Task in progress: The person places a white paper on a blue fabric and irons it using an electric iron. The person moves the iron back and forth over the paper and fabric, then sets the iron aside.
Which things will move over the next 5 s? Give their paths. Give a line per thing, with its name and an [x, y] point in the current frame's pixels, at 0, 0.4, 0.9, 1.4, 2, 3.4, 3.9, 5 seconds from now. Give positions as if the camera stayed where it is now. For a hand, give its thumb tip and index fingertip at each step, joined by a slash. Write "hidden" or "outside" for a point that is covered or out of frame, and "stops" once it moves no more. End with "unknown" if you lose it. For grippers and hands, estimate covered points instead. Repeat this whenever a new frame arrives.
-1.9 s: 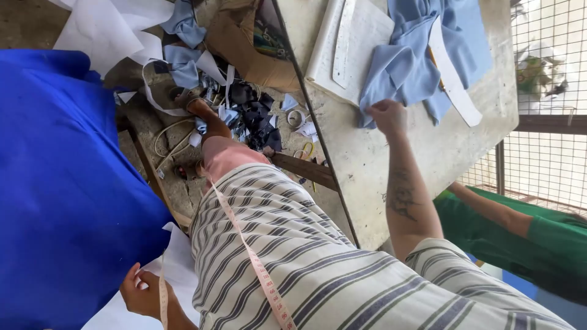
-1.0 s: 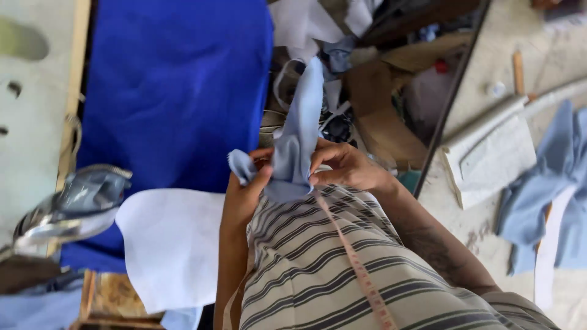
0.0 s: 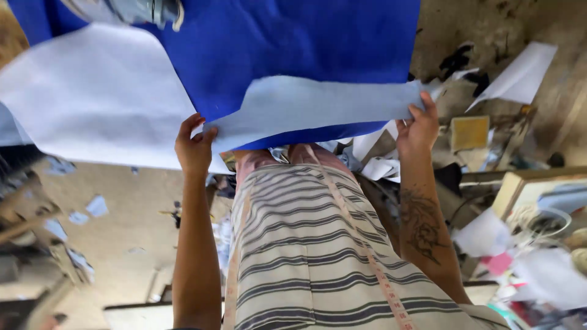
light blue fabric strip: [312, 105] [353, 107] [359, 103] [314, 123] [286, 90] [263, 126] [256, 129] [227, 146]
white paper sheet: [99, 96] [99, 96] [99, 96] [99, 96] [99, 96] [99, 96] [124, 110] outside
left hand: [212, 130]/[200, 116] [238, 131]/[228, 122] [259, 162]/[249, 150] [316, 87]/[303, 116] [194, 86]/[200, 95] [146, 160]/[148, 159] [135, 167]/[167, 151] outside
right hand: [410, 108]/[423, 93] [480, 87]/[507, 62] [465, 42]/outside [343, 107]/[329, 36] [397, 93]/[404, 69] [385, 71]/[398, 54] [299, 134]/[292, 111] [198, 159]/[187, 112]

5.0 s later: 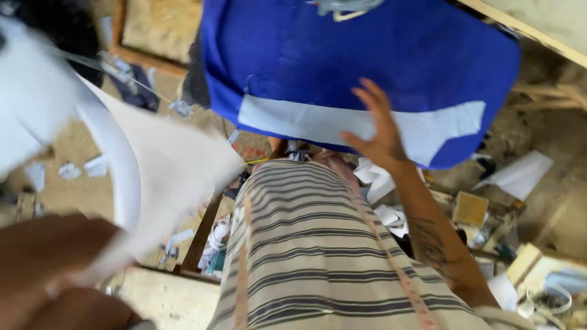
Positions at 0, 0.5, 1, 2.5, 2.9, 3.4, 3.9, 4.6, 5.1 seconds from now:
light blue fabric strip: [353, 126] [353, 126] [353, 126] [353, 126] [370, 132] [337, 110] [348, 114] [327, 97] [327, 97]
white paper sheet: [160, 174] [273, 134] [319, 82] [418, 134] [411, 124] [408, 135] [389, 163] [408, 177] [397, 169]
left hand: [134, 319]/[154, 271] [255, 81]/[268, 33] [222, 102]/[202, 87] [351, 153]/[336, 156] [316, 131]/[309, 128] [274, 94]/[270, 83] [245, 97]/[239, 86] [285, 138]/[309, 140] [308, 189]/[309, 176]
right hand: [340, 137]/[351, 94] [353, 152]/[308, 144] [349, 155]/[344, 152] [457, 166]/[461, 156] [451, 162]/[456, 159] [435, 182]/[434, 169] [416, 202]/[410, 189] [426, 210]/[421, 175] [433, 169]/[419, 152]

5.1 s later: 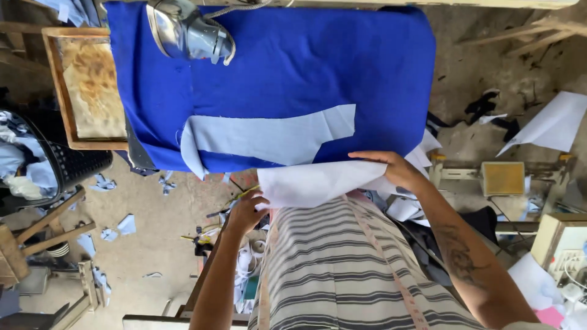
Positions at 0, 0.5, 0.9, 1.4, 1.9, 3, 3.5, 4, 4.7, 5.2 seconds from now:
light blue fabric strip: [260, 138] [260, 138] [260, 138] [260, 138] [260, 138] [260, 138] [214, 134] [215, 126] [200, 134] [200, 134]
white paper sheet: [316, 182] [283, 138] [287, 134] [288, 136] [293, 135] [289, 133] [292, 131] [301, 123] [302, 132] [291, 131]
left hand: [269, 212]/[268, 199] [217, 122]/[197, 113] [237, 152]/[217, 150] [237, 146]/[216, 141] [248, 161]/[225, 159] [246, 160]/[223, 156] [217, 128]/[208, 117] [209, 116]/[201, 109] [252, 158]/[234, 160] [234, 154]/[226, 161]
right hand: [366, 168]/[348, 155] [346, 150]/[352, 142] [340, 150]/[353, 139] [354, 151]/[361, 148] [358, 153]/[361, 152] [354, 141]/[366, 140] [348, 117]/[356, 120] [357, 99]/[362, 96] [368, 113]/[375, 113] [368, 118]/[378, 106]

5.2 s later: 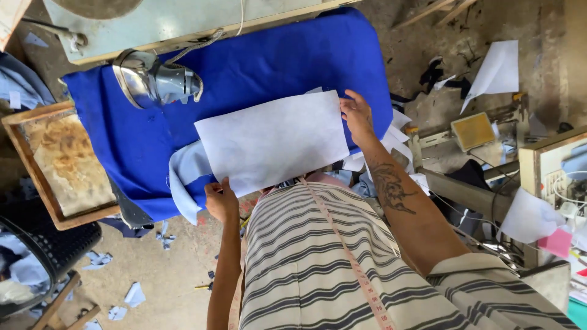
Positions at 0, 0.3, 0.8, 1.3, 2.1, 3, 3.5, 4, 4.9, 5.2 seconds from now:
white paper sheet: [273, 140] [270, 140] [267, 138] [267, 141] [264, 142] [260, 141] [266, 140] stops
left hand: [226, 180]/[220, 189] [222, 178]/[216, 188] [219, 174]/[213, 183] [218, 175]/[214, 184] [218, 176]/[214, 186] [219, 177]/[215, 187] [221, 178]/[216, 187] [220, 175]/[216, 185] [265, 175]/[269, 158] [286, 181]/[292, 161]
right hand: [340, 106]/[346, 93] [329, 99]/[334, 83] [329, 88]/[324, 79] [317, 101]/[319, 85] [390, 73]/[384, 73] [312, 129]/[320, 120] [364, 105]/[361, 107] [299, 129]/[295, 106] [300, 125]/[313, 94] [300, 126]/[308, 95]

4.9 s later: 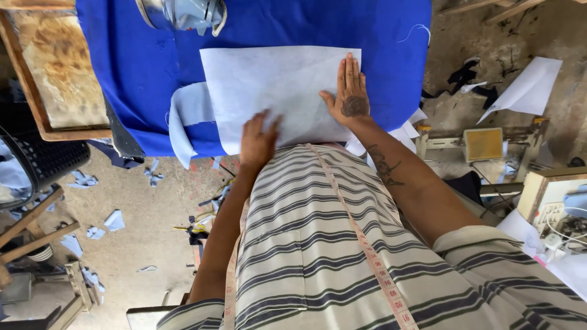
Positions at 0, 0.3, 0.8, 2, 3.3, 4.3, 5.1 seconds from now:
electric iron: [183, 13] [183, 13] [183, 13] [183, 13] [300, 101] [263, 112] [210, 102]
left hand: [270, 134]/[279, 118] [290, 147]/[301, 128] [288, 145]/[298, 128] [269, 134]/[254, 102] [270, 131]/[259, 101] [231, 124]/[201, 105] [138, 146]/[153, 153]
right hand: [320, 91]/[343, 60] [320, 93]/[337, 60] [304, 129]/[306, 93] [308, 134]/[313, 84] [301, 100]/[324, 102] [266, 116]/[287, 114] [216, 112]/[231, 125]

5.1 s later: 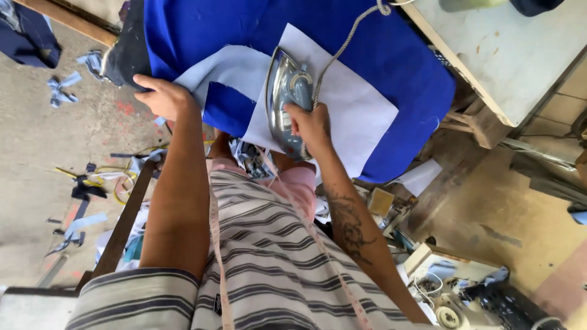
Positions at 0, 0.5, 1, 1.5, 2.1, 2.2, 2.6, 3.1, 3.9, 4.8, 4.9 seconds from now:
electric iron: [290, 103] [285, 97] [289, 119] [285, 109] [296, 108] [299, 110] [327, 122] [354, 134] [382, 121] [388, 131] [394, 123]
left hand: [136, 80]/[139, 93] [137, 82]/[138, 95] [139, 87]/[143, 98] [150, 90]/[145, 105] [151, 89]/[148, 104] [151, 89]/[147, 104] [141, 86]/[141, 101] [138, 84]/[135, 98] unknown
right hand: [283, 112]/[292, 132] [279, 99]/[281, 116] [287, 123]/[290, 137] [281, 115]/[288, 132] [294, 114]/[300, 132] [298, 114]/[301, 131] [328, 127]/[328, 139] [357, 139]/[357, 153] [384, 128]/[388, 137] [395, 129]/[398, 138] [397, 127]/[402, 136]

